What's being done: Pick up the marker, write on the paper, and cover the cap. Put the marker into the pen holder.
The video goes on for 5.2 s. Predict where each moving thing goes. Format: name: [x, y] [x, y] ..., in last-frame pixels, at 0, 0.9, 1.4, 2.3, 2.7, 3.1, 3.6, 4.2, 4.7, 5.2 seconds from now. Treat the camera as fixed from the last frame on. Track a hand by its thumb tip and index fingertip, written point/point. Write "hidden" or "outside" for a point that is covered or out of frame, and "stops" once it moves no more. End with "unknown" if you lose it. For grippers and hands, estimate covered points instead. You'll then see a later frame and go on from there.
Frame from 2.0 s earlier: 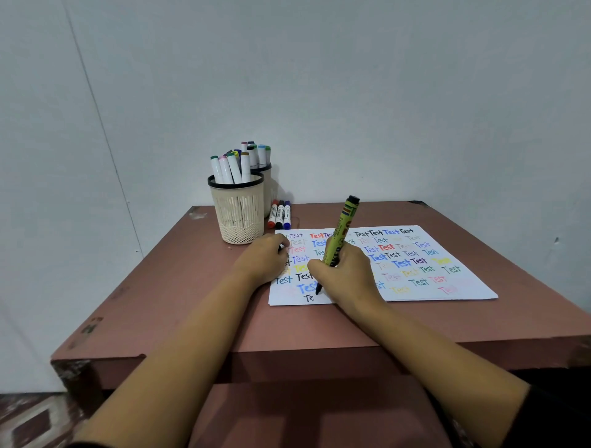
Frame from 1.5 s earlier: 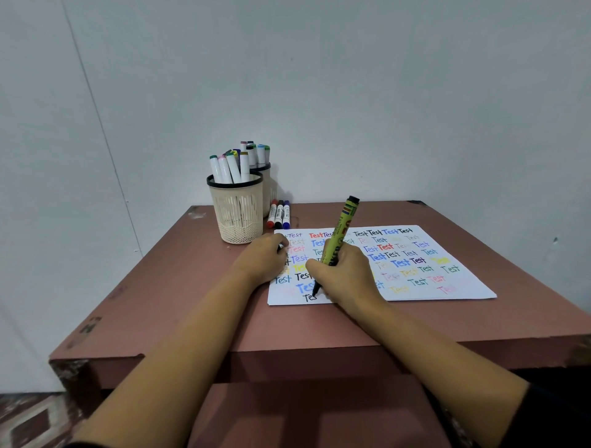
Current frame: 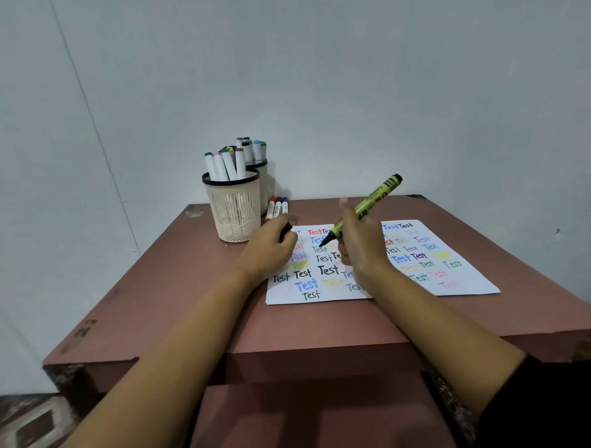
green-barreled marker: [363, 209] [345, 207] [346, 208] [311, 203] [279, 193] [233, 113] [238, 166] [243, 174] stops
black cap of green marker: [285, 230] [293, 230] [305, 228] [273, 201] [264, 154] [214, 71] [236, 159] [244, 166] stops
left hand: [290, 228]/[297, 214] [310, 229]/[306, 221] [312, 225]/[314, 223] [285, 202]/[287, 201] [272, 159]/[263, 145] [223, 78]/[213, 60] [242, 163]/[239, 152] [288, 204]/[292, 198] [283, 240]/[290, 237] [285, 241]/[292, 237]
right hand: [342, 199]/[347, 225] [321, 203]/[323, 219] [317, 205]/[323, 224] [350, 190]/[337, 208] [319, 231]/[315, 237] [317, 233]/[313, 240] [315, 231]/[311, 236] [314, 236]/[309, 240] [308, 233]/[309, 233] [281, 227]/[285, 215]

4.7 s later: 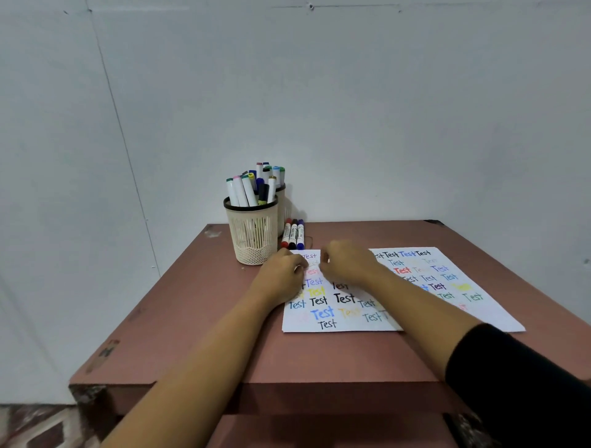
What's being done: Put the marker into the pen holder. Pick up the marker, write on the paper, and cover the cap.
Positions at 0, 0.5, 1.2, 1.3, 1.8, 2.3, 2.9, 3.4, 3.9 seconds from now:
blue whiteboard marker: [300, 235] [300, 235] [323, 216] [333, 216] [342, 250] [350, 248] [414, 237] [486, 269] [475, 278]
blue marker cap: [300, 246] hidden hidden hidden hidden [317, 259] [305, 266] [297, 271] [296, 271]
left hand: [298, 265]/[306, 262] [300, 266]/[307, 262] [298, 260]/[303, 257] [296, 257]/[300, 251] [317, 260]/[312, 252] [328, 259]/[326, 247] [297, 259]/[298, 257] [302, 269]/[306, 266] [301, 270]/[306, 267]
right hand: [324, 259]/[324, 259] [296, 250]/[301, 238] [336, 216]/[330, 212] [347, 210]/[339, 208] [371, 230]/[355, 240] [332, 242]/[332, 255] [381, 234]/[394, 236] [444, 282]/[453, 285] [434, 293]/[443, 297]

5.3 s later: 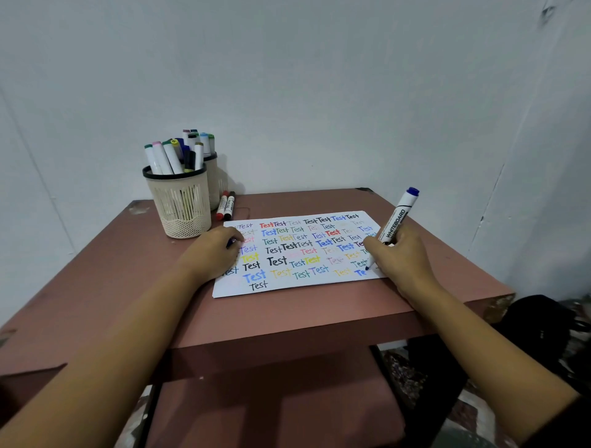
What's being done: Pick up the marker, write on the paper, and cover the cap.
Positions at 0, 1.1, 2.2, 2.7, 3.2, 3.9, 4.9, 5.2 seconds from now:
blue whiteboard marker: [392, 225] [392, 225] [313, 187] [283, 195] [276, 204] [236, 201] [168, 154] [170, 164]
blue marker cap: [231, 242] [230, 242] [238, 229] [240, 228] [246, 227] [203, 185] [160, 129] [170, 161]
left hand: [234, 238]/[242, 237] [235, 238]/[242, 236] [248, 228]/[243, 214] [249, 228]/[243, 225] [257, 225]/[252, 239] [219, 188]/[219, 189] [170, 135]/[163, 119] [166, 154]/[166, 142]
right hand: [364, 239]/[375, 245] [370, 238]/[381, 244] [293, 195]/[288, 202] [265, 198]/[265, 206] [255, 207]/[262, 216] [299, 194]/[292, 211] [269, 228]/[266, 230] [269, 228]/[266, 230]

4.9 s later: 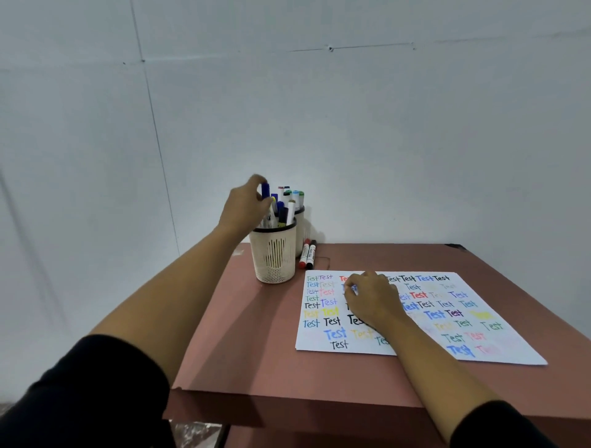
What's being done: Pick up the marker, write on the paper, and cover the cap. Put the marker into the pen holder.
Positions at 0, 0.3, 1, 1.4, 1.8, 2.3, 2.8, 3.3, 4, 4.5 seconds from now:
blue marker cap: [265, 191] [268, 216] stops
black whiteboard marker: [311, 255] [311, 255] [311, 255] [311, 255] [311, 252] [328, 243] [337, 259] [348, 266] [382, 230] [343, 247]
black whiteboard marker cap: [309, 266] [309, 266] [309, 266] [309, 266] [309, 269] [310, 273] [310, 277] [316, 282] [308, 288] [309, 291]
left hand: [271, 195]/[267, 183] [266, 211]/[266, 199] [307, 276]/[314, 274] [306, 275]/[312, 274] [306, 274]/[311, 275] [304, 273]/[311, 273] [323, 274]/[321, 255] [329, 279]/[327, 272] [311, 284]/[314, 277] [312, 286]/[316, 279]
right hand: [349, 282]/[346, 284] [350, 282]/[346, 283] [334, 263]/[337, 264] [314, 263]/[313, 264] [314, 262]/[311, 258] [325, 244]/[323, 239] [368, 231]/[356, 243] [331, 261]/[332, 274] [362, 238]/[367, 232] [330, 256]/[333, 255]

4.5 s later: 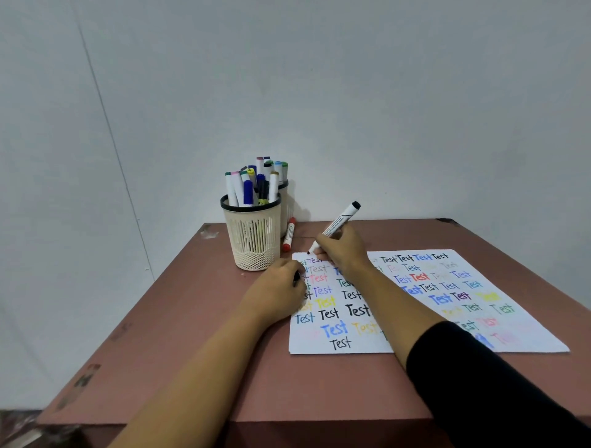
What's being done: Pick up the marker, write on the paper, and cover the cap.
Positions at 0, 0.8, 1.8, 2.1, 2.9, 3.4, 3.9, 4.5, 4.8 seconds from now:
black whiteboard marker: [335, 226] [334, 227] [338, 225] [340, 225] [356, 222] [373, 214] [355, 237] [342, 242] [343, 238]
black whiteboard marker cap: [297, 276] [298, 276] [298, 275] [298, 276] [295, 267] [302, 262] [303, 269] [305, 260] [305, 250]
left hand: [302, 272]/[305, 263] [302, 272]/[304, 264] [302, 272]/[305, 263] [301, 273]/[305, 263] [302, 262]/[301, 256] [303, 263]/[307, 240] [310, 271]/[306, 259] [318, 258]/[322, 269] [314, 249]/[317, 249]
right hand: [320, 236]/[323, 235] [319, 238]/[325, 237] [322, 237]/[331, 237] [324, 234]/[332, 236] [337, 227]/[340, 226] [354, 221]/[356, 219] [336, 242]/[337, 245] [327, 247]/[324, 247] [330, 237]/[326, 238]

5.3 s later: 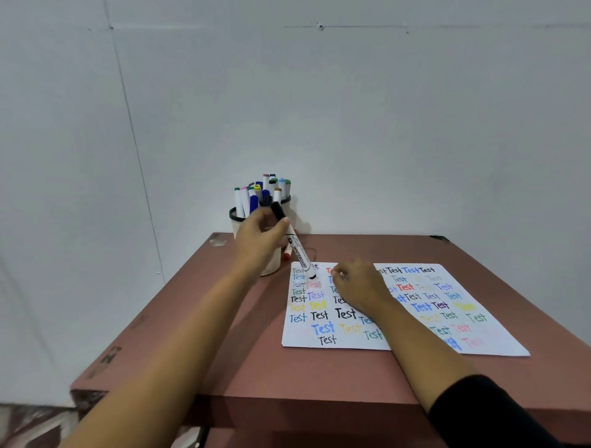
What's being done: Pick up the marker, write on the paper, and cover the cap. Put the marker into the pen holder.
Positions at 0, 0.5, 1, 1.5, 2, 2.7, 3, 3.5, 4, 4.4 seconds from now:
black whiteboard marker: [295, 241] [253, 162] [256, 203] [264, 208] stops
black whiteboard marker cap: [278, 212] [245, 130] [256, 202] [264, 206] stops
red whiteboard marker: [287, 250] [287, 250] [287, 250] [287, 250] [287, 250] [311, 235] [328, 238] [329, 259] [338, 265] [416, 256]
red marker cap: [286, 257] [286, 257] [286, 257] [286, 257] [286, 257] [290, 263] [291, 265] [294, 270] [296, 281] [286, 278]
left hand: [285, 216]/[282, 209] [250, 138]/[247, 118] [250, 189]/[253, 186] [273, 228]/[276, 222] [285, 266]/[290, 268] [284, 268]/[290, 269] [286, 266]/[291, 258] [305, 269]/[304, 260] [323, 280]/[314, 266] [292, 277]/[297, 271]
right hand: [336, 270]/[333, 274] [335, 269]/[330, 270] [334, 268]/[330, 269] [328, 258]/[328, 263] [293, 254]/[284, 252] [309, 238]/[308, 233] [339, 229]/[335, 227] [342, 242]/[338, 256] [321, 258]/[318, 264] [385, 247]/[391, 252]

